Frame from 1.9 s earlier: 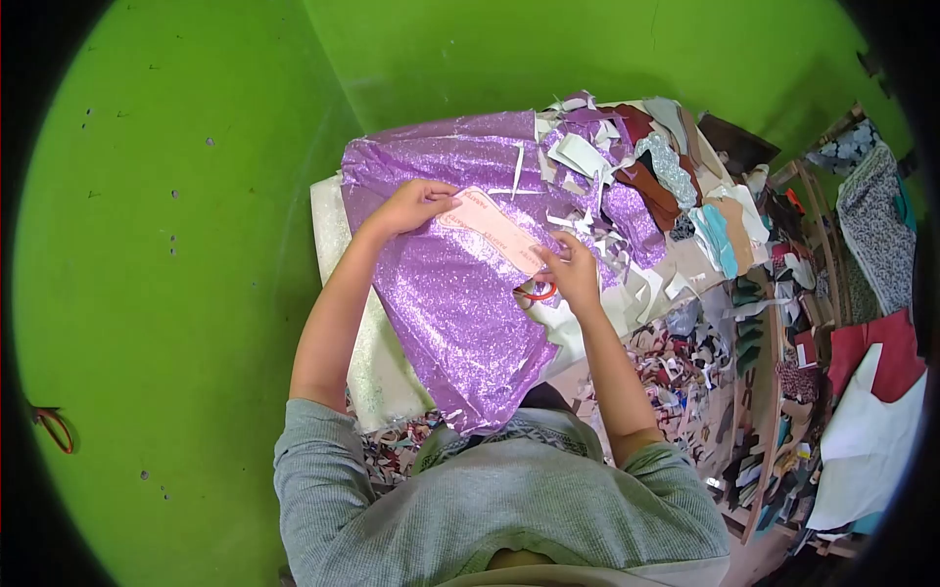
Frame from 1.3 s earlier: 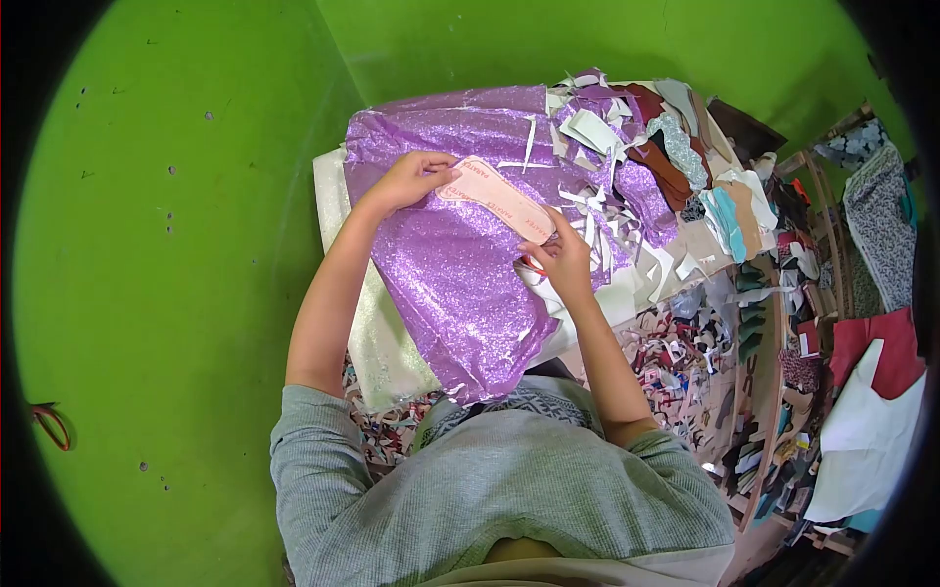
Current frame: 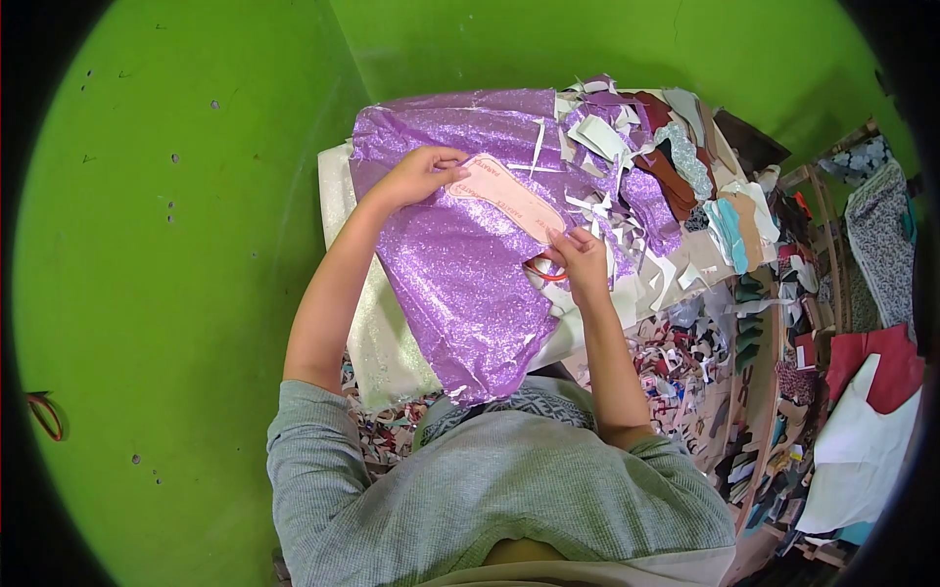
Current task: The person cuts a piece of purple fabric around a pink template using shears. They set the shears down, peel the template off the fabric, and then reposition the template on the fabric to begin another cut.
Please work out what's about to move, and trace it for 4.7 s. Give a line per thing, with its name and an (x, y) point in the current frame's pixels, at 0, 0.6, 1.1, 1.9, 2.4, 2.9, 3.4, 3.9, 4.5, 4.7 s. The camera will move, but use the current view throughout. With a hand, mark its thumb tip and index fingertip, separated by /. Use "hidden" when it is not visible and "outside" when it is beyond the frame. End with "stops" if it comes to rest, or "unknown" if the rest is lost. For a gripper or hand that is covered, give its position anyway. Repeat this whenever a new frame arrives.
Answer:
pink insole template: (507, 195) (512, 198) (513, 201) (507, 206) (504, 208) (505, 214) (505, 217) (499, 213) stops
left hand: (468, 173)/(470, 161) (469, 175)/(477, 162) (469, 175)/(473, 164) (467, 170)/(475, 171) (475, 192)/(479, 172) (473, 188)/(480, 175) (473, 215)/(478, 177) (459, 226)/(481, 171) (459, 202)/(467, 176) (457, 200)/(466, 176)
right hand: (553, 233)/(554, 235) (558, 238)/(563, 207) (556, 242)/(556, 213) (554, 245)/(552, 216) (550, 248)/(549, 218) (543, 261)/(546, 227) (540, 261)/(543, 230) (541, 256)/(543, 227) stops

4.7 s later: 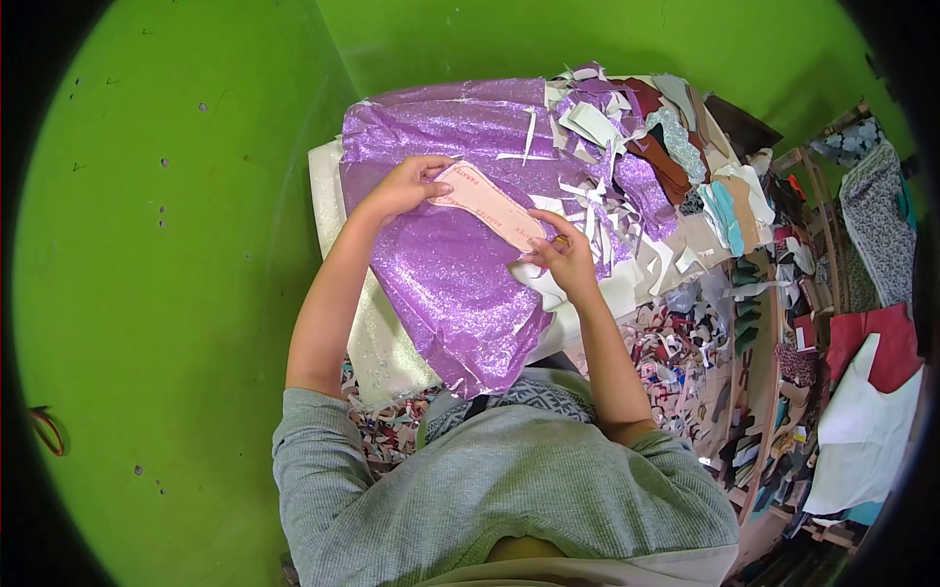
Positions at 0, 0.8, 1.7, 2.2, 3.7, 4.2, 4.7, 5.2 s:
pink insole template: (491, 204) (486, 202) (492, 198) (490, 192) (493, 183) stops
orange and yellow shears: (556, 224) (556, 224) (556, 224) (541, 238) (597, 298) (564, 285) (560, 273) (554, 262)
left hand: (451, 189)/(459, 165) (449, 179)/(455, 165) (454, 176)/(456, 159) (452, 170)/(453, 154) (454, 158)/(457, 146) stops
right hand: (534, 241)/(531, 215) (535, 238)/(527, 214) (530, 235)/(536, 237) (548, 256)/(553, 233) (609, 338)/(606, 304) (567, 318)/(575, 282) (563, 303)/(573, 289) (555, 289)/(563, 277)

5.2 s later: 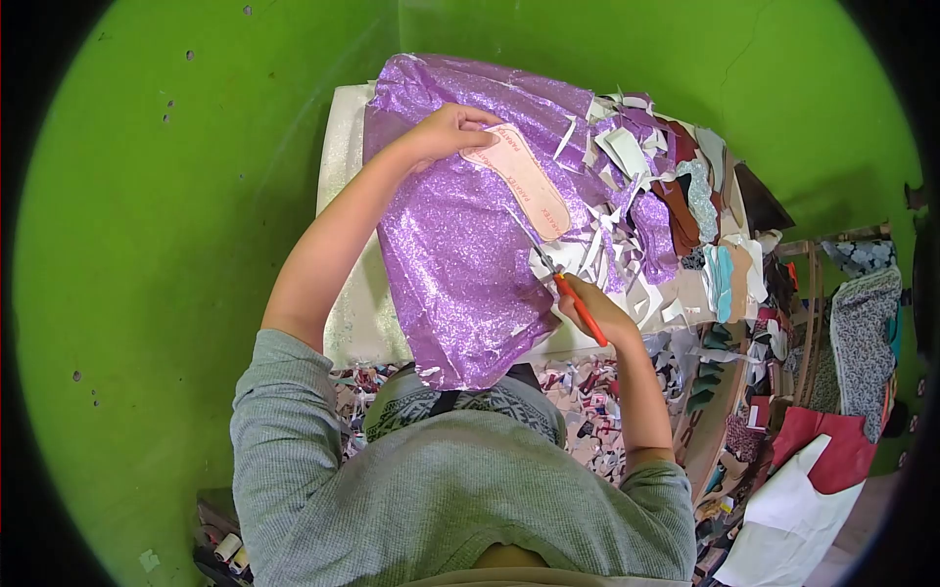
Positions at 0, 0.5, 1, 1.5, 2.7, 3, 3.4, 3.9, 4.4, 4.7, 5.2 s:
orange and yellow shears: (558, 277) (543, 265) (535, 257) (528, 253) (518, 241) (512, 234) (509, 231) (503, 232) (501, 224) stops
right hand: (551, 304)/(560, 294) (538, 295)/(549, 288) (530, 285)/(537, 279) (521, 284)/(528, 277) (512, 269)/(513, 249) (506, 265)/(511, 240) (498, 258)/(508, 242) (488, 253)/(508, 256) (483, 245)/(507, 253) stops

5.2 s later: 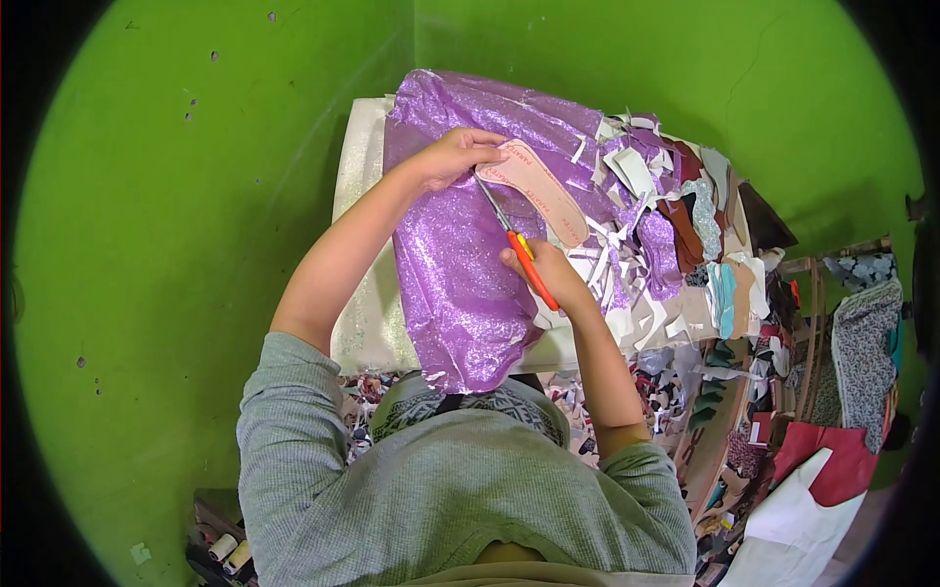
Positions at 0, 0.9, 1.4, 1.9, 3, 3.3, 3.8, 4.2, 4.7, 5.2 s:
pink insole template: (540, 188) (535, 191) (541, 190) (542, 187) (547, 175) (538, 182) (525, 214) (526, 253) (571, 255) (571, 265)
orange and yellow shears: (513, 235) (511, 233) (509, 234) (511, 233) (508, 240) (525, 252) (538, 277) (568, 297) stops
large purple glitter fabric sheet: (470, 227) (470, 225) (471, 224) (471, 224) (468, 218) (467, 215) (500, 183) stops
small purple glitter fabric piece: hidden hidden hidden hidden hidden hidden (508, 183) (513, 262) (553, 266) (555, 280)
left hand: (504, 154)/(514, 146) (503, 162)/(512, 152) (507, 163)/(515, 154) (505, 160)/(512, 148) (506, 153)/(511, 139) (501, 160)/(506, 147) (496, 189)/(499, 172) (506, 220)/(509, 208) (552, 230)/(542, 212) (528, 247)/(534, 230)
right hand: (495, 252)/(516, 265) (492, 248)/(528, 267) (493, 242)/(521, 271) (494, 243)/(525, 271) (483, 250)/(516, 265) (504, 270)/(540, 283) (540, 296)/(557, 280) (569, 269)/(580, 237) (578, 248)/(576, 220) (582, 260)/(586, 210)

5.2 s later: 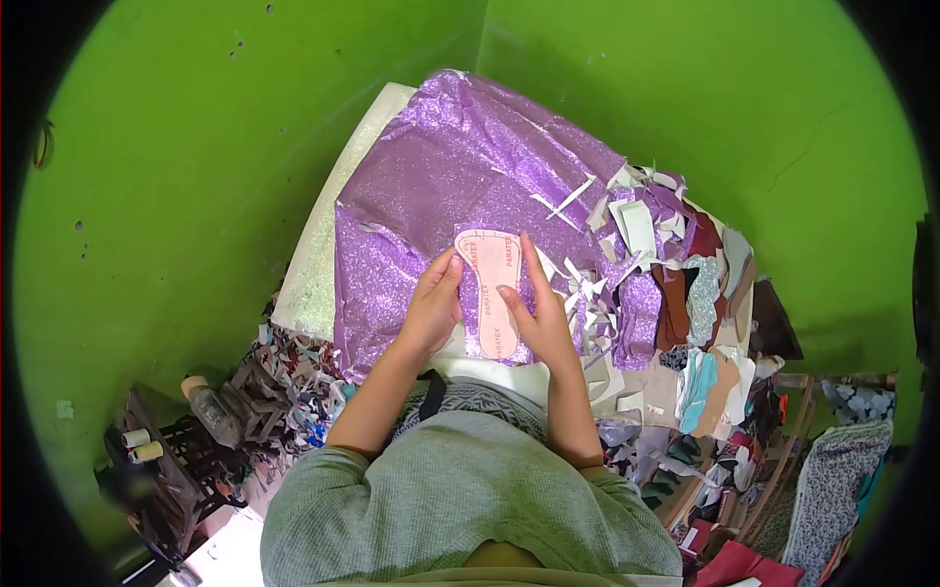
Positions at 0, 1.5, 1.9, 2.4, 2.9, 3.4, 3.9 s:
pink insole template: (495, 289) (455, 269) (424, 258) (392, 252) (451, 274) (438, 275) (348, 249)
orange and yellow shears: (494, 324) (494, 324) (491, 310) (501, 290) (528, 278) (518, 282) (508, 342)
small purple glitter fabric piece: (472, 298) (485, 275) (448, 254) (421, 244) (480, 269) (471, 269) (376, 219)
left hand: (455, 256)/(473, 242) (467, 290)/(433, 241) (439, 275)/(394, 234) (410, 269)/(355, 235) (461, 294)/(417, 245) (461, 311)/(419, 258) (391, 272)/(319, 247)
right hand: (506, 287)/(527, 235) (512, 300)/(512, 282) (488, 325)/(519, 309) (501, 311)/(505, 312) (490, 316)/(513, 300) (484, 323)/(500, 300) (522, 387)/(496, 355)

